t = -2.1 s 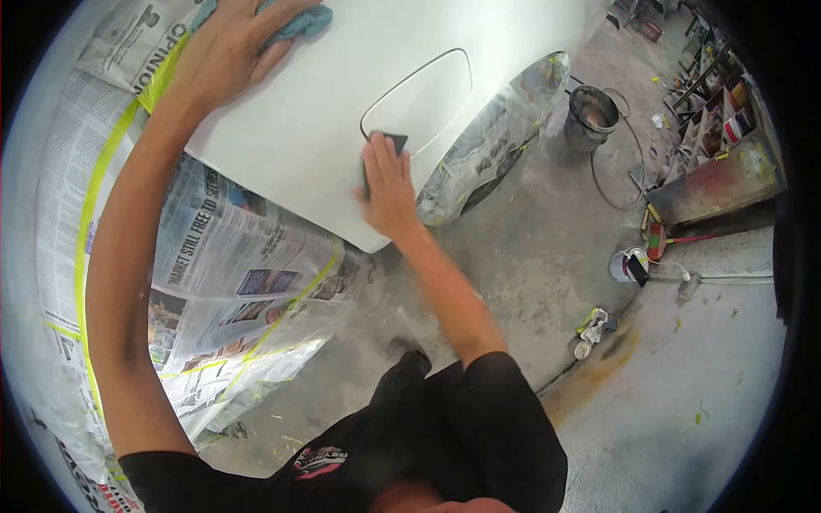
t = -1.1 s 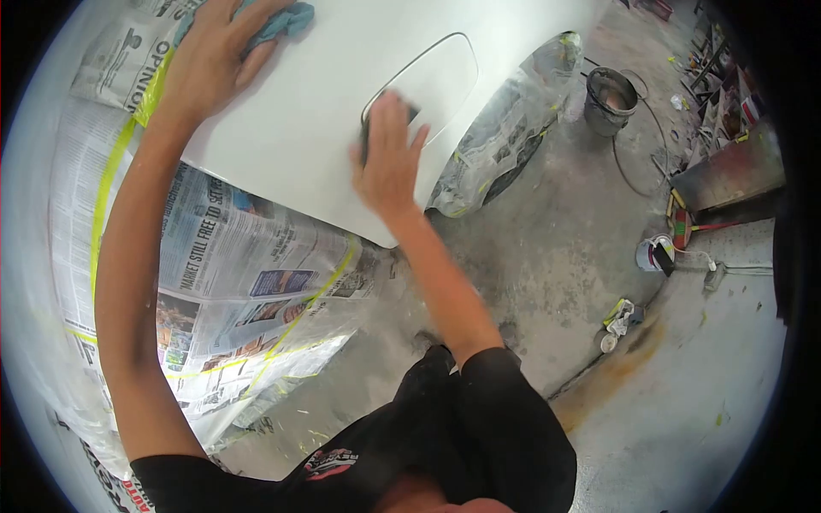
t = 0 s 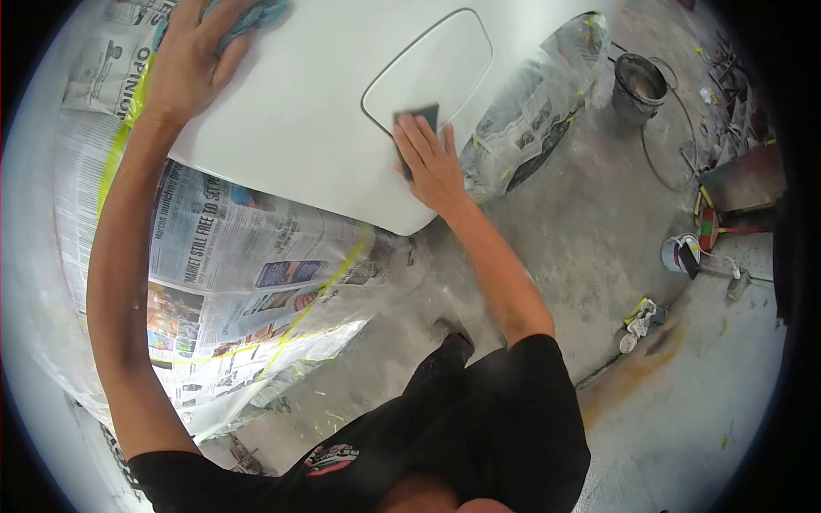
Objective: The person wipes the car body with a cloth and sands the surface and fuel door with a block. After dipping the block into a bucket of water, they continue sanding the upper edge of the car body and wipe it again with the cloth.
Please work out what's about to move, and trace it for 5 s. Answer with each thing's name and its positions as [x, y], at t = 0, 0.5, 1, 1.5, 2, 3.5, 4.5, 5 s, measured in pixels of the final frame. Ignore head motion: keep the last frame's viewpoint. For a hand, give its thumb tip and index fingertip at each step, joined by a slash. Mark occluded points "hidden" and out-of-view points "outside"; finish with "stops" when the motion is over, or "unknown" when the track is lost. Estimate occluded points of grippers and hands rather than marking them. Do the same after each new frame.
dark sanding block: [417, 132] [456, 48] [419, 126] [430, 101] [459, 89] [466, 106] [446, 122] [446, 121]
right hand: [393, 162]/[392, 126] [409, 55]/[454, 25] [375, 143]/[414, 109] [385, 108]/[428, 74] [420, 99]/[461, 77] [439, 110]/[467, 87] [404, 131]/[447, 107] [408, 132]/[447, 103]

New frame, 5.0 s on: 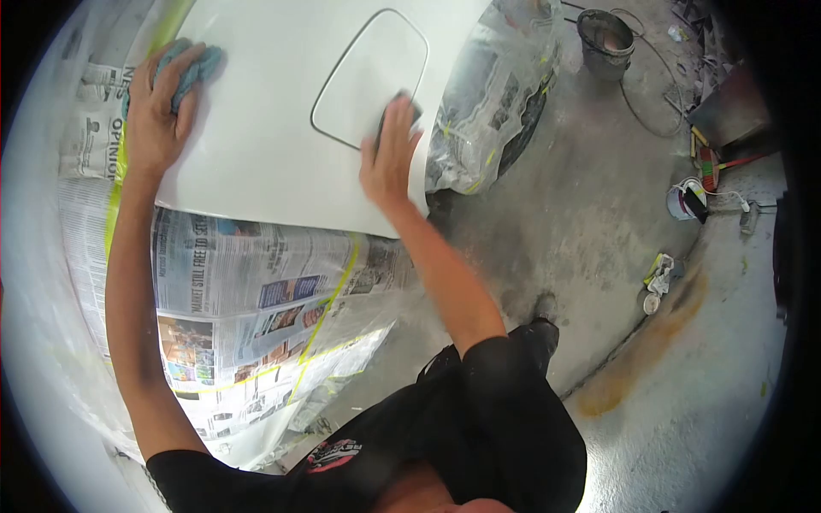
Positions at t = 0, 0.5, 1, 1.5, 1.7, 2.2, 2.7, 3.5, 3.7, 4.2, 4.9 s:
dark sanding block: [398, 119] [410, 49] [419, 59] [413, 53] [403, 42] [416, 72] [407, 48] [420, 55] [384, 109] [410, 58] [423, 70]
right hand: [365, 138]/[394, 102] [377, 65]/[401, 27] [385, 73]/[408, 38] [388, 82]/[410, 44] [368, 63]/[394, 24] [383, 97]/[406, 62] [374, 66]/[400, 31] [382, 74]/[407, 36] [347, 136]/[375, 94] [377, 80]/[403, 47] [393, 79]/[415, 47]

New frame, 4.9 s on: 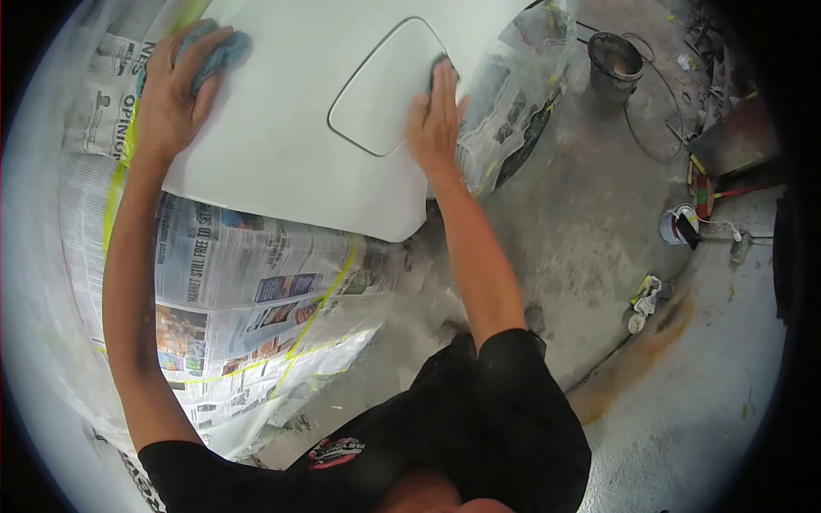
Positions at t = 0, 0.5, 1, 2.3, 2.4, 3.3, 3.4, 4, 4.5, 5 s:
blue cloth: [207, 51] [205, 51] [205, 51] [200, 69] [200, 70] [200, 70] [200, 68] [202, 68] [207, 65] [469, 158]
dark sanding block: [443, 81] [396, 89] [413, 58] [373, 155] [376, 156] [420, 114] [405, 142] [416, 114] hidden hidden
left hand: [206, 65]/[223, 26] [208, 68]/[225, 27] [208, 68]/[225, 27] [218, 70]/[217, 41] [222, 71]/[214, 49] [224, 63]/[210, 53] [227, 64]/[214, 51] [221, 69]/[206, 52] [214, 75]/[211, 32] [482, 178]/[482, 162]
right hand: [412, 87]/[437, 58] [357, 114]/[389, 71] [371, 78]/[407, 41] [340, 187]/[357, 143] [348, 176]/[367, 133] [390, 130]/[421, 99] [378, 159]/[405, 125] [387, 133]/[413, 99] [594, 314]/[597, 305] [618, 378]/[619, 378]

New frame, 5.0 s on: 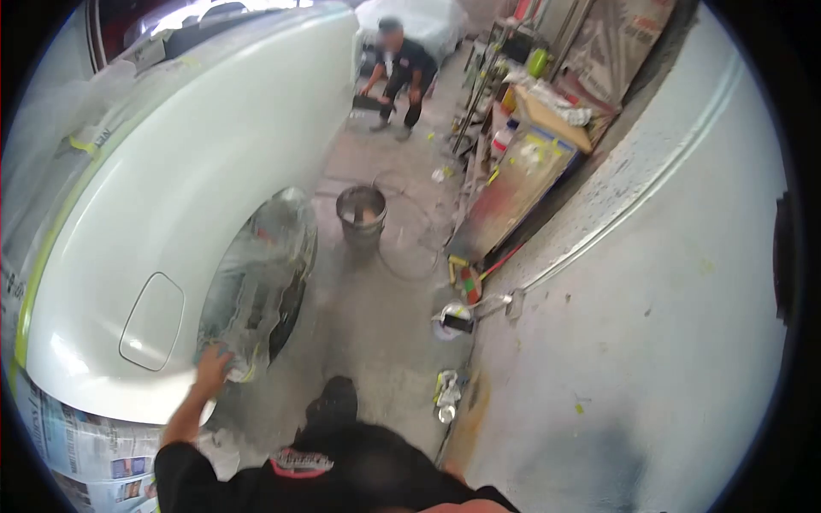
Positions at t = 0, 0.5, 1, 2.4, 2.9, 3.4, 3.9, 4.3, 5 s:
blue cloth: [221, 355] [301, 268] [356, 216] [356, 176] [224, 149] [120, 268] [59, 328] [51, 322] [51, 318]
dark sanding block: hidden hidden hidden hidden hidden [364, 324] [168, 296] [156, 298] [151, 298]
left hand: [233, 369]/[231, 356] [287, 386]/[272, 375] [362, 216]/[353, 215] [345, 170]/[354, 171] [236, 130]/[237, 131] [138, 285]/[151, 260] [70, 350]/[81, 334] [54, 328]/[59, 310] [53, 326]/[59, 309]
right hand: [443, 462]/[447, 461] [434, 408]/[436, 410] [429, 334]/[429, 340] [427, 322]/[428, 329] [445, 357]/[447, 365] [363, 320]/[363, 319] [159, 318]/[160, 288] [136, 323]/[148, 291] [132, 327]/[145, 296]

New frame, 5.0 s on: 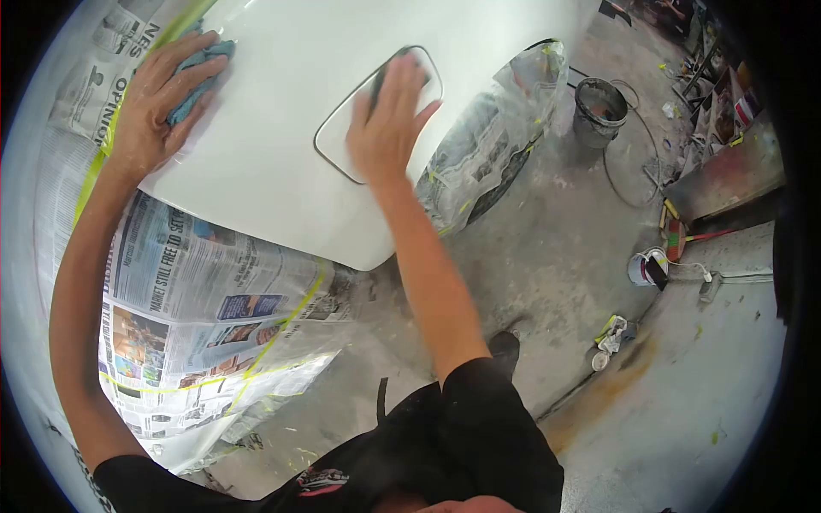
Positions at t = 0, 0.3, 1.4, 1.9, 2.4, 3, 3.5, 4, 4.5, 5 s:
blue cloth: [195, 74] [195, 75] [195, 78] [187, 83] [184, 103] [178, 110] [177, 108] [181, 101] [185, 87] [188, 86]
dark sanding block: [398, 80] [418, 74] [406, 148] [390, 126] [383, 185] [361, 174] [381, 164] [373, 145] [361, 194] [404, 149]
left hand: [196, 89]/[218, 57] [197, 91]/[219, 57] [198, 87]/[222, 57] [196, 87]/[221, 59] [202, 94]/[215, 65] [204, 96]/[216, 71] [201, 94]/[213, 74] [202, 93]/[215, 72] [192, 86]/[212, 63] [194, 90]/[216, 65]
right hand: [348, 114]/[389, 74] [381, 93]/[417, 60] [370, 163]/[407, 135] [349, 164]/[375, 122] [363, 207]/[360, 173] [343, 214]/[339, 174] [353, 188]/[372, 148] [335, 172]/[359, 133] [331, 215]/[358, 179] [367, 157]/[409, 136]

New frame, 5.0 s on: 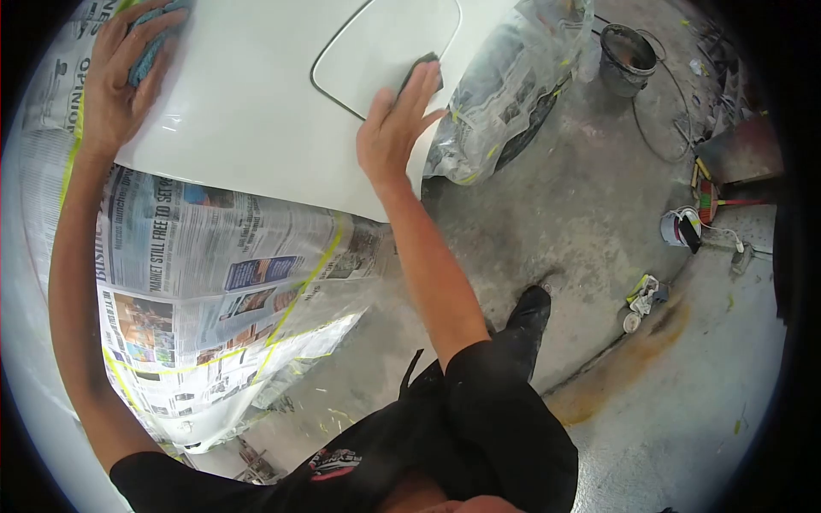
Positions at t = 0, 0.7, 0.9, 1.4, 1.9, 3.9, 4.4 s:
dark sanding block: [421, 80] [418, 90] [428, 72] [411, 101] [444, 12] hidden [359, 56]
right hand: [378, 91]/[425, 66] [371, 112]/[418, 78] [385, 85]/[429, 55] [369, 124]/[410, 86] [399, 29]/outside unknown

